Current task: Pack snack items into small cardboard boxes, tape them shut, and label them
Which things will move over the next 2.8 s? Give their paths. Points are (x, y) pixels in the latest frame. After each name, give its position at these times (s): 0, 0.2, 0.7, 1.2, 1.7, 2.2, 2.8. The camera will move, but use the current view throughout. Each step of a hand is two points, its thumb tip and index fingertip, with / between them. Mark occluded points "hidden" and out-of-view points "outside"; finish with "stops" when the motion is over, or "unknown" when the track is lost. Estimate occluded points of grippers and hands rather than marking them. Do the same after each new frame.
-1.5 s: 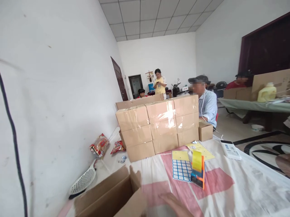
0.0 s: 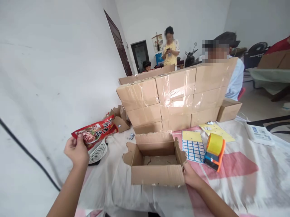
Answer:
red snack packet: (95, 132) (113, 134) (160, 158) (156, 163) (156, 163) hidden hidden
left hand: (79, 134)/(80, 138) (92, 133)/(94, 136) (146, 153)/(146, 154) (134, 159)/(128, 150) (139, 177)/(136, 161) (156, 172)/(156, 157) (159, 168)/(158, 157)

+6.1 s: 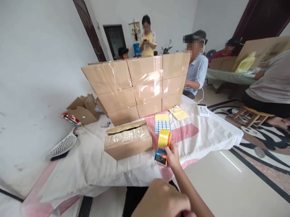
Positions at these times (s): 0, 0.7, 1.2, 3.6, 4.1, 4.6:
orange and blue tape dispenser with yellow tape: (163, 146) (159, 145) (161, 144) (184, 127) stops
strip of clear tape: hidden hidden hidden (141, 189) (137, 154) (127, 130)
left hand: (186, 202)/(182, 209) (156, 154)/(157, 155) (159, 157)/(160, 165) unknown
right hand: (164, 144)/(163, 144) (162, 141)/(158, 146) (167, 139)/(164, 147) (142, 190)/(141, 195) (148, 141)/(150, 148) (132, 123)/(132, 127)

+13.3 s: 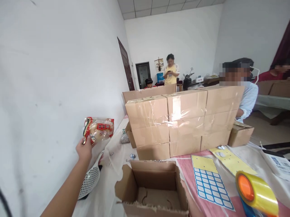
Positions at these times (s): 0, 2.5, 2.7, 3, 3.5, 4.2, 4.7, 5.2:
small cardboard box: (153, 190) (153, 190) (153, 190) (153, 190) (175, 204) (179, 203) (175, 197) (174, 199)
clear and red rice cracker bag: (99, 130) outside outside (174, 204) (183, 193) (188, 192) stops

